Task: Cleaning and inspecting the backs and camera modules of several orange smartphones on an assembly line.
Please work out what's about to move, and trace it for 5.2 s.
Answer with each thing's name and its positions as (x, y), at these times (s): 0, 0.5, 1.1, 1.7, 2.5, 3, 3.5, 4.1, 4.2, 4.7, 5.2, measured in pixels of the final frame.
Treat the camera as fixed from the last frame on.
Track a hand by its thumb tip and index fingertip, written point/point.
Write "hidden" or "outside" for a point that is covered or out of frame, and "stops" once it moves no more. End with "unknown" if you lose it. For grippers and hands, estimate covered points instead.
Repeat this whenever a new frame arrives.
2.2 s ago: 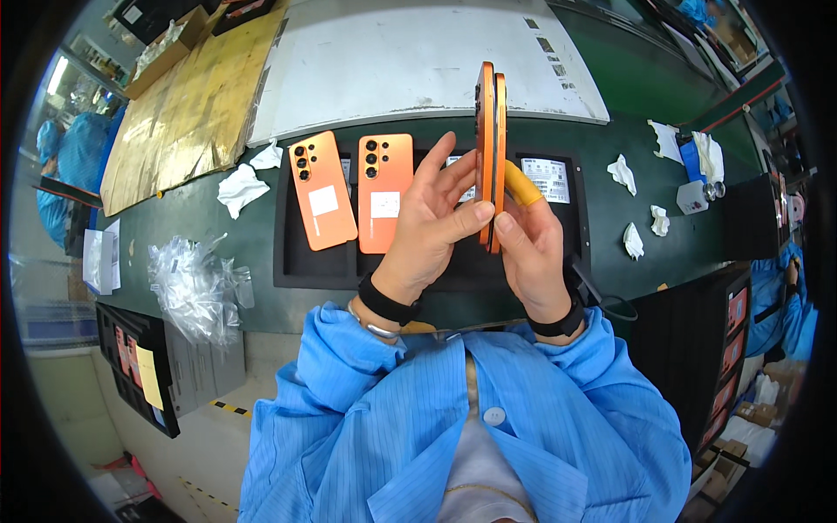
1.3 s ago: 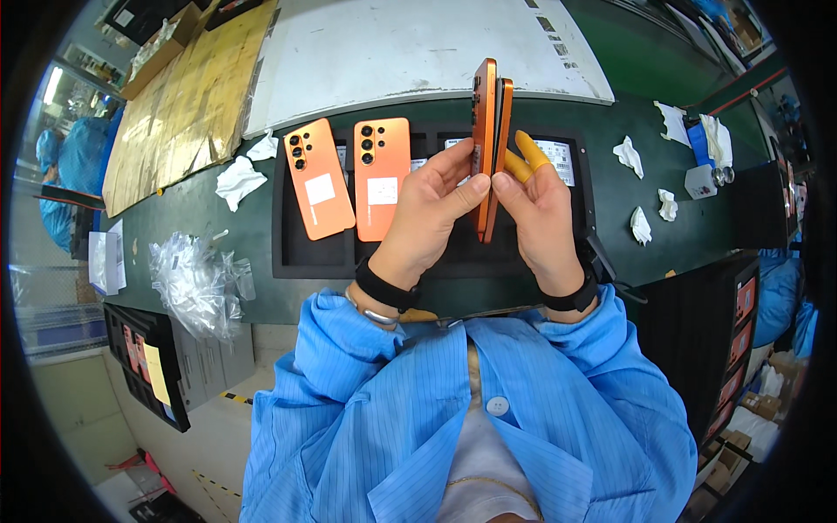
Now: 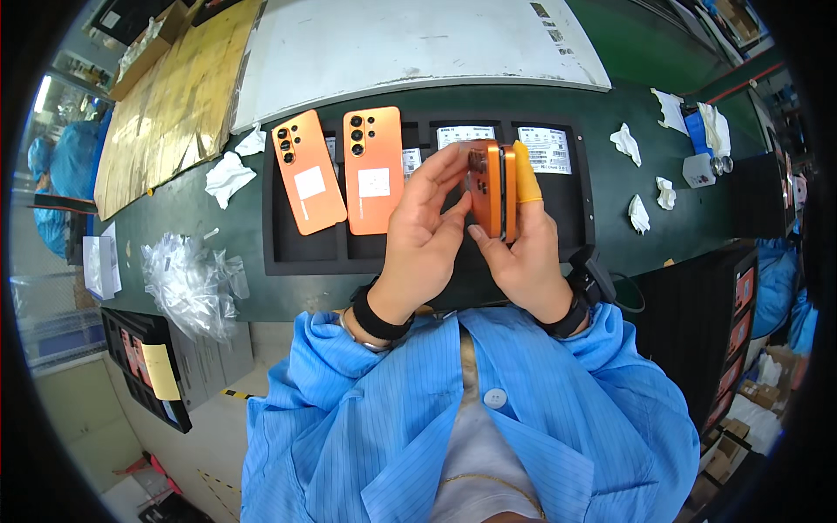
orange smartphone: (487, 188) (489, 164) (435, 129) (423, 154) (427, 150) (438, 131) (459, 121) (480, 175) (472, 181) stops
orange smartphone: (510, 192) (514, 166) (455, 132) (450, 156) (450, 153) (458, 134) (474, 125) (504, 174) (490, 178) (493, 180) (486, 183)
left hand: (458, 223)/(457, 148) (463, 208)/(459, 137) (444, 187)/(441, 125) (454, 190)/(463, 146) (454, 188)/(466, 140) (450, 181)/(471, 130) (454, 177)/(474, 122) (456, 204)/(460, 135) (454, 206)/(459, 144) (461, 212)/(461, 141) (460, 210)/(468, 146)
right hand: (482, 233)/(514, 153) (481, 219)/(508, 144) (462, 192)/(480, 129) (468, 205)/(480, 136) (474, 209)/(479, 138) (479, 198)/(479, 136) (492, 191)/(477, 136) (487, 213)/(493, 147) (485, 217)/(489, 150) (503, 219)/(490, 154) (490, 204)/(485, 151)

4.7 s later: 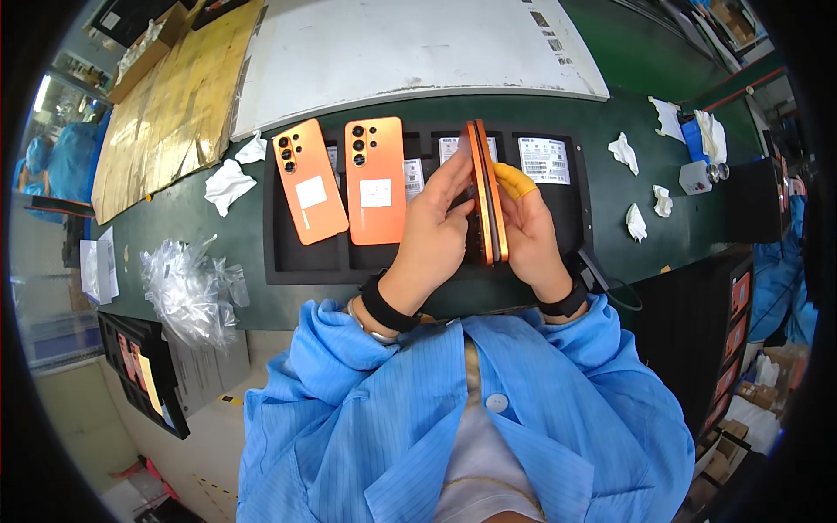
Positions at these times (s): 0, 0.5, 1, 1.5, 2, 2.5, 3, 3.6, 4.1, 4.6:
orange smartphone: (479, 192) (479, 191) (497, 163) (501, 158) (511, 184) (514, 187) (524, 228) (470, 155) (473, 170) (473, 170)
orange smartphone: (493, 191) (489, 190) (510, 166) (517, 158) (530, 185) (532, 187) (560, 193) (543, 160) stops
left hand: (463, 223)/(463, 153) (462, 221)/(470, 157) (470, 197)/(479, 130) (468, 213)/(481, 144) (490, 237)/(492, 146) (513, 238)/(505, 142) (512, 252)/(541, 173) (483, 225)/(510, 213) (308, 213)/(275, 176) (353, 221)/(311, 173)
right hand: (504, 230)/(492, 166) (490, 214)/(486, 162) (507, 200)/(511, 142) (515, 217)/(522, 159) (537, 223)/(539, 166) (515, 226)/(524, 172) (573, 207)/(572, 171) (556, 230)/(542, 203) (578, 238)/(574, 203) (569, 195)/(575, 167)

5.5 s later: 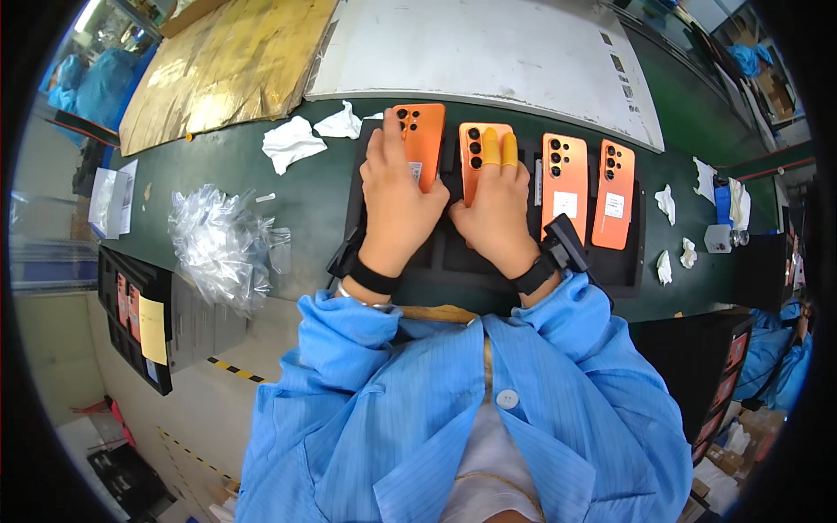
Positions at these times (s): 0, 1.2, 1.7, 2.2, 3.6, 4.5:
orange smartphone: (418, 146) (498, 205) (502, 195) (512, 177) (498, 200) (519, 182)
orange smartphone: (485, 170) (507, 205) (512, 198) (528, 181) (514, 201) (537, 185)
left hand: (418, 187)/(388, 119) (489, 211)/(491, 180) (478, 222)/(495, 170) (484, 226)/(482, 160) (468, 220)/(483, 160) (484, 222)/(510, 156)
right hand: (463, 201)/(496, 138) (515, 197)/(504, 184) (516, 207)/(505, 195) (523, 217)/(531, 177) (517, 231)/(509, 178) (546, 223)/(546, 170)

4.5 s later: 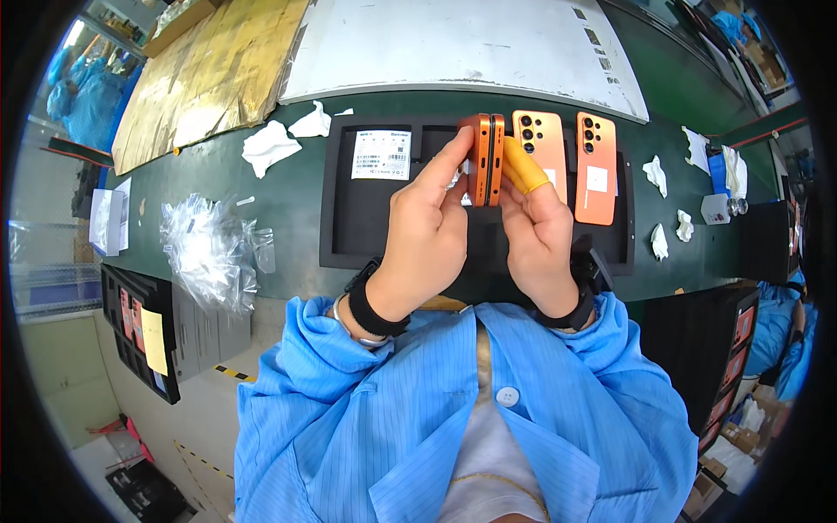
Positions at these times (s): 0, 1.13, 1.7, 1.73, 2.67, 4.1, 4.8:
orange smartphone: (480, 160) (458, 200) (411, 130) (403, 129) (373, 161) stops
orange smartphone: (497, 160) (467, 190) (466, 147) stops
left hand: (449, 204)/(468, 134) (470, 210)/(457, 190) (440, 167)/(382, 106) (432, 169)/(376, 108) (381, 252)/(378, 251) (368, 257)/(364, 257) (361, 249)/(356, 253)
right hand: (515, 199)/(508, 144) (479, 217)/(477, 205) (484, 173)/(490, 139) (484, 176)/(489, 143) (631, 242)/(640, 227) (629, 248)/(639, 231) (623, 243)/(631, 228)

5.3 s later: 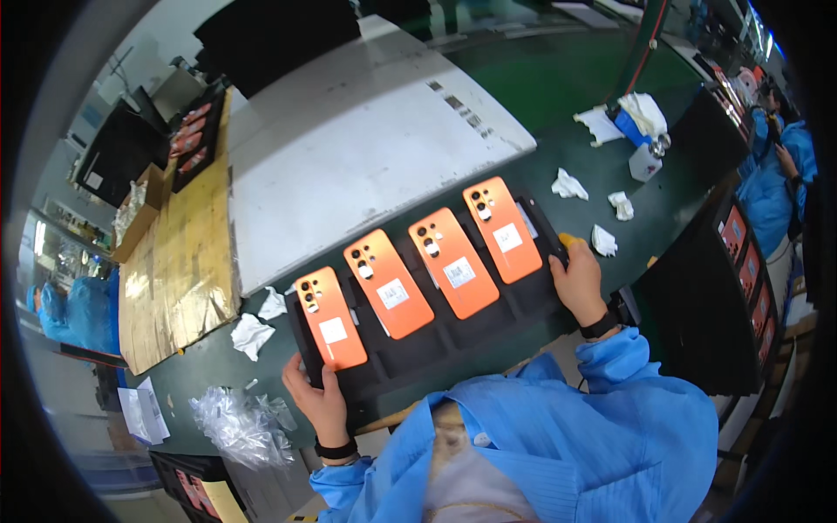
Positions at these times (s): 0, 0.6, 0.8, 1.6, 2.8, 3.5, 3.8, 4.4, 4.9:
black foam tray: (429, 301) (415, 322) (380, 289) (409, 151) (538, 62) stops
left hand: (326, 373)/(302, 361) (308, 370)/(299, 357) (288, 345)/(279, 333) (308, 221)/(304, 226) (349, 212)/(324, 197) (350, 202)/(337, 198) (344, 209)/(334, 202) (340, 209)/(333, 202) unknown
right hand: (556, 262)/(564, 240) (564, 258)/(571, 238) (542, 213)/(549, 195) (429, 281)/(418, 275) (432, 283)/(419, 281) (440, 281)/(431, 277) (439, 287)/(431, 283) stops

